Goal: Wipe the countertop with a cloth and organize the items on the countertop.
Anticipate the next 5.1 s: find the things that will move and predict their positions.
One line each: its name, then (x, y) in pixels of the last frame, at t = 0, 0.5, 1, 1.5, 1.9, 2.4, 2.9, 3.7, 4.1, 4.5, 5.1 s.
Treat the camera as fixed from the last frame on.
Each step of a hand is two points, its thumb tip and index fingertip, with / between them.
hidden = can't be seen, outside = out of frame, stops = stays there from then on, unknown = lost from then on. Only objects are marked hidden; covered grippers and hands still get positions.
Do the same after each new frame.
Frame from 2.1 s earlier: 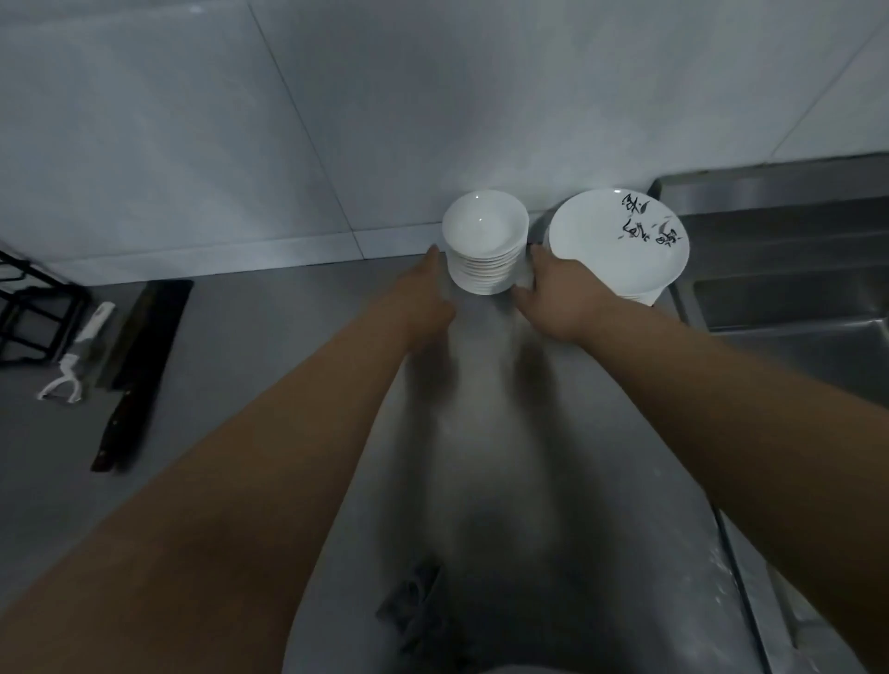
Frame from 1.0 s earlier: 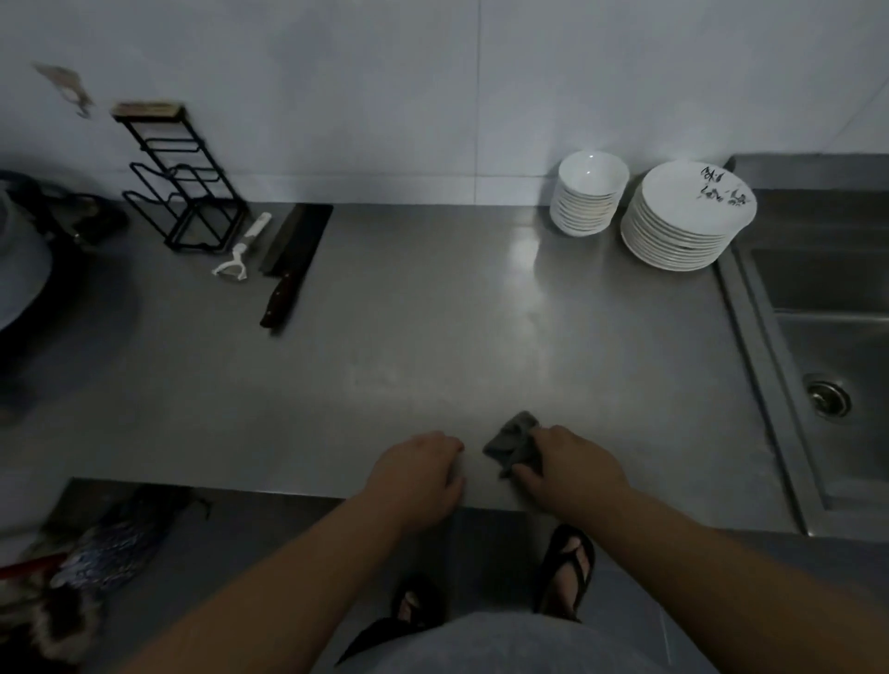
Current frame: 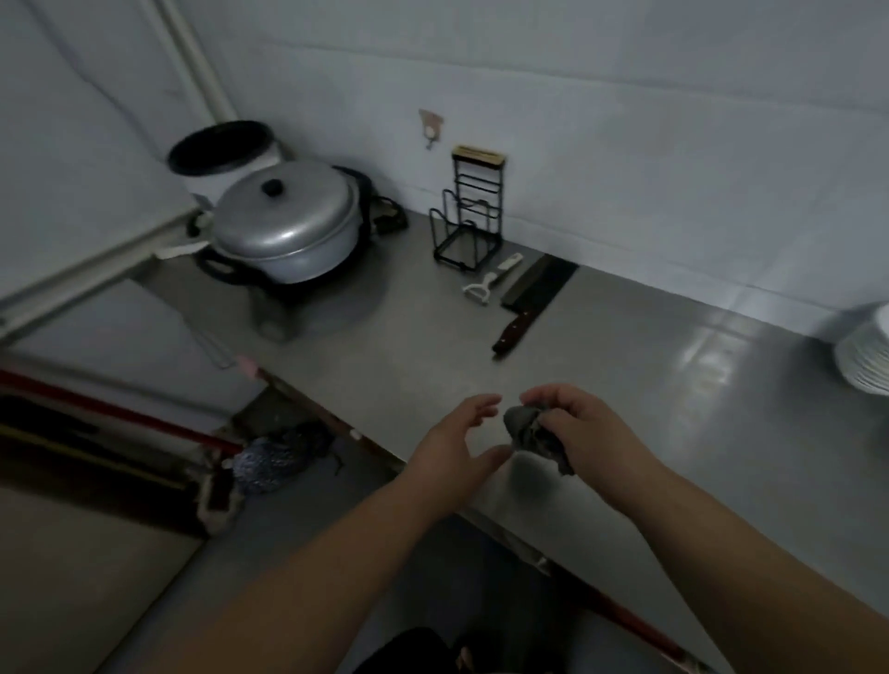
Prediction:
gray cloth: (535, 434) (380, 390) (288, 359) (275, 333) (262, 322) (267, 331) (294, 341) (348, 338) (314, 357) (363, 373) (335, 326)
left hand: (509, 450)/(501, 405) (345, 372)/(363, 366) (260, 348)/(262, 349) (243, 317)/(251, 325) (237, 312)/(235, 301) (228, 309)/(242, 299) (246, 341)/(263, 319) (260, 345)/(271, 326) (261, 346)/(271, 325) (291, 340)/(302, 325) (294, 339)/(300, 318)
right hand: (547, 415)/(523, 403) (374, 355)/(392, 341) (281, 342)/(282, 321) (272, 322)/(280, 320) (256, 310)/(264, 314) (279, 314)/(299, 307) (245, 349)/(280, 329) (308, 332)/(342, 319) (266, 369)/(299, 349) (315, 365)/(358, 351) (289, 336)/(314, 318)

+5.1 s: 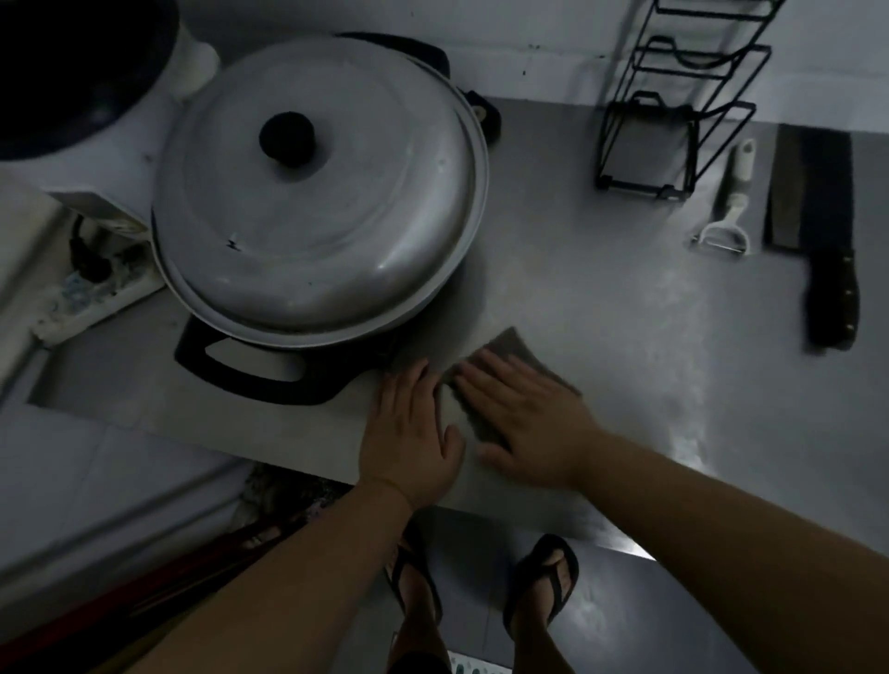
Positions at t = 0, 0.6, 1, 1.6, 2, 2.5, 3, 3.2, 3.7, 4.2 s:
gray cloth: (507, 375) (513, 359) (603, 361) (578, 328) (534, 222) (627, 260) (673, 319) (735, 386) (816, 508) (813, 533)
left hand: (451, 426)/(428, 377) (450, 427)/(434, 382) (449, 426)/(434, 380) (506, 374)/(497, 333) (501, 373)/(492, 333) (502, 370)/(494, 330) (503, 369)/(490, 328) (501, 368)/(490, 327) (505, 376)/(498, 332) (658, 476)/(662, 430)
right hand: (470, 441)/(465, 375) (479, 420)/(473, 358) (544, 395)/(578, 334) (545, 393)/(541, 325) (500, 252)/(504, 211) (575, 285)/(603, 238) (618, 341)/(648, 290) (663, 384)/(721, 353) (756, 501)/(808, 468) (749, 545)/(781, 498)

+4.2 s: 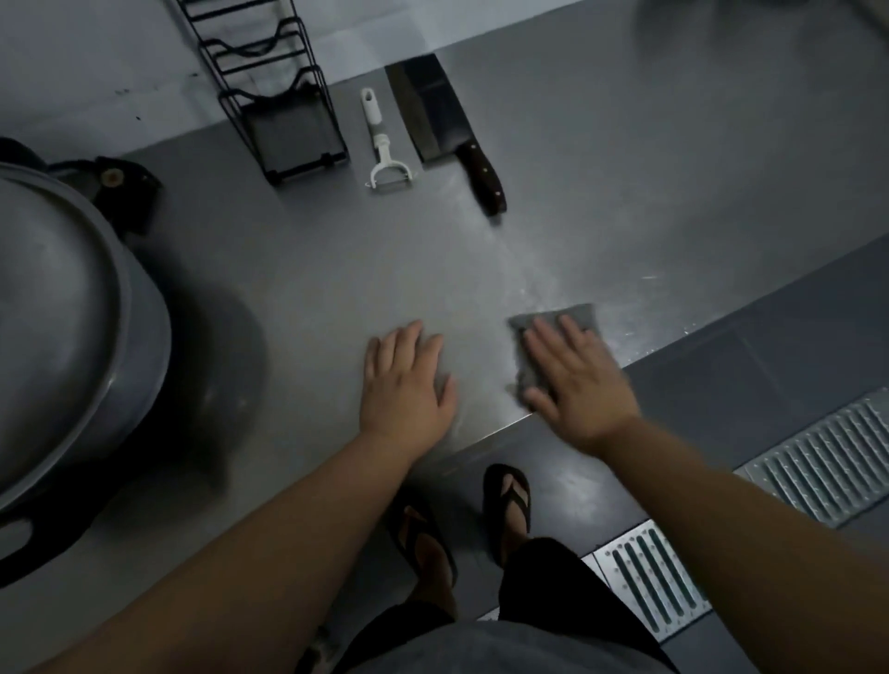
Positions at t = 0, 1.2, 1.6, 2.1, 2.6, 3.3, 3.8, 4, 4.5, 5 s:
gray cloth: (556, 347) (566, 216) (494, 251) (476, 244) (451, 256) (507, 259) (561, 240) (559, 244) (511, 256) (477, 281)
white vegetable peeler: (381, 140) (381, 140) (381, 140) (377, 156) (245, 352) (214, 376) stops
cleaver with dark wooden handle: (444, 129) (444, 129) (444, 129) (444, 129) (444, 129) (444, 129) (443, 126) (441, 138) (331, 302) (257, 324)
left hand: (446, 381)/(433, 345) (464, 298)/(441, 269) (419, 194)/(389, 188) (382, 170)/(375, 186) (256, 362)/(246, 379) (419, 240)/(392, 237) (502, 174)/(469, 170) (484, 199)/(459, 190) (397, 365)/(373, 371) (358, 362)/(295, 356)
right hand: (524, 385)/(534, 337) (537, 260)/(531, 212) (474, 301)/(455, 254) (445, 292)/(437, 238) (419, 305)/(410, 252) (484, 307)/(475, 257) (525, 286)/(524, 230) (526, 287)/(523, 234) (485, 316)/(472, 251) (460, 337)/(437, 276)

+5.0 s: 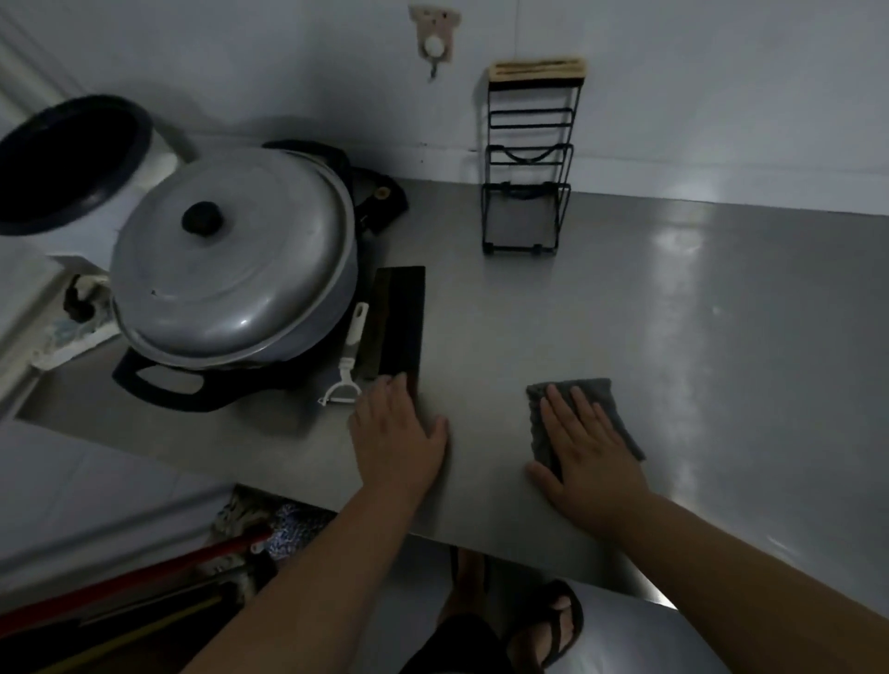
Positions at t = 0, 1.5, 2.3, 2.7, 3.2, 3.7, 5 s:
gray cloth: (576, 421) (624, 313) (636, 264) (638, 218) (676, 222) (640, 282) outside
cleaver with dark wooden handle: (394, 341) (375, 344) stops
left hand: (439, 417)/(402, 381) (557, 304)/(550, 265) (565, 291)/(544, 263) (583, 295)/(572, 262) (582, 292)/(569, 258) (585, 289)/(572, 258) (638, 453)/(642, 405)
right hand: (528, 459)/(547, 393) (574, 351)/(590, 305) (587, 286)/(601, 252) (608, 232)/(609, 214) (638, 232)/(647, 211) (598, 308)/(606, 280) (804, 488)/(858, 464)

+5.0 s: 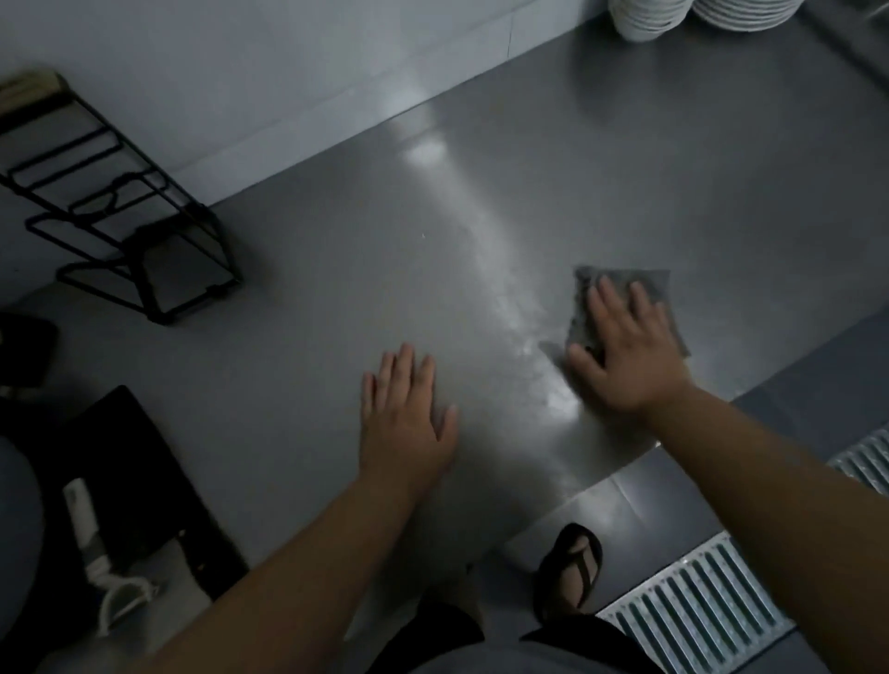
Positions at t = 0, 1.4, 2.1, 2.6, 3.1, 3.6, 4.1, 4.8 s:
gray cloth: (624, 311) (646, 390) (607, 314) (562, 299) (568, 265) (636, 152) (614, 120) (580, 69)
left hand: (447, 409)/(426, 362) (525, 441)/(489, 387) (519, 405)/(487, 371) (523, 344)/(492, 297) (512, 307)/(489, 274) (496, 231)/(470, 193) (495, 234)/(468, 194) (472, 182)/(438, 149)
right hand: (566, 345)/(590, 291) (617, 470)/(605, 387) (594, 379)/(574, 313) (552, 363)/(522, 310) (553, 327)/(535, 272) (585, 186)/(597, 152) (571, 156)/(582, 116) (537, 88)/(550, 72)

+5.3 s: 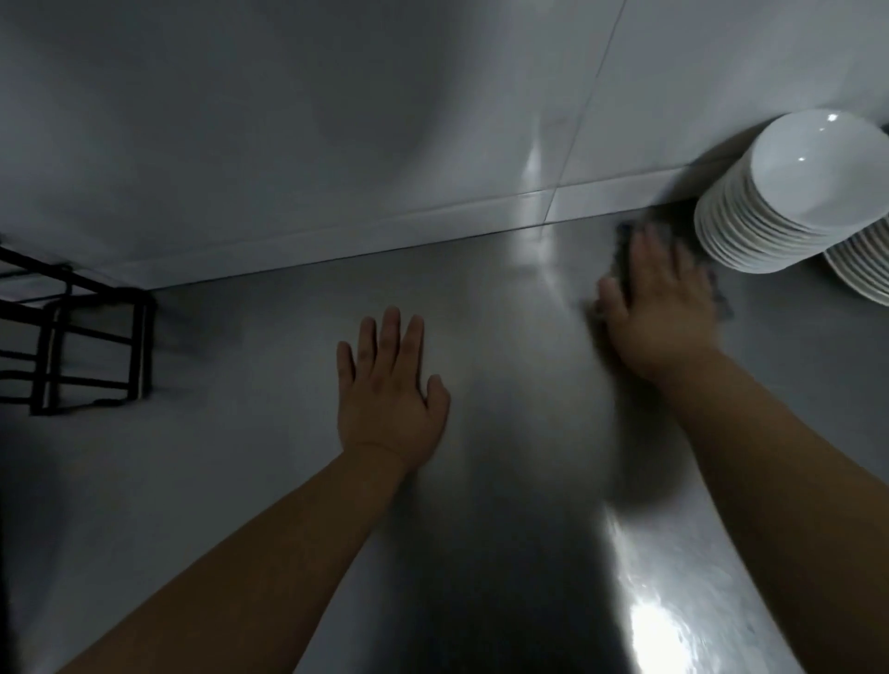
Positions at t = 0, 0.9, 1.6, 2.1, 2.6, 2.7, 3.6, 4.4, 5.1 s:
gray cloth: (664, 271) (665, 465) (708, 357) (692, 419) (701, 509) (675, 526) outside outside outside
left hand: (433, 375)/(410, 318) (579, 419)/(586, 369) (610, 405)/(609, 343) (607, 404)/(606, 345) (615, 415)/(618, 362) (615, 426)/(621, 374) (640, 611)/(638, 529) (880, 630)/(867, 547) (883, 631)/(871, 542)
right hand: (605, 279)/(640, 236) (611, 516)/(642, 432) (645, 406)/(646, 348) (641, 485)/(633, 413) (629, 573)/(654, 484) (617, 604)/(638, 507) outside/(821, 657) outside outside

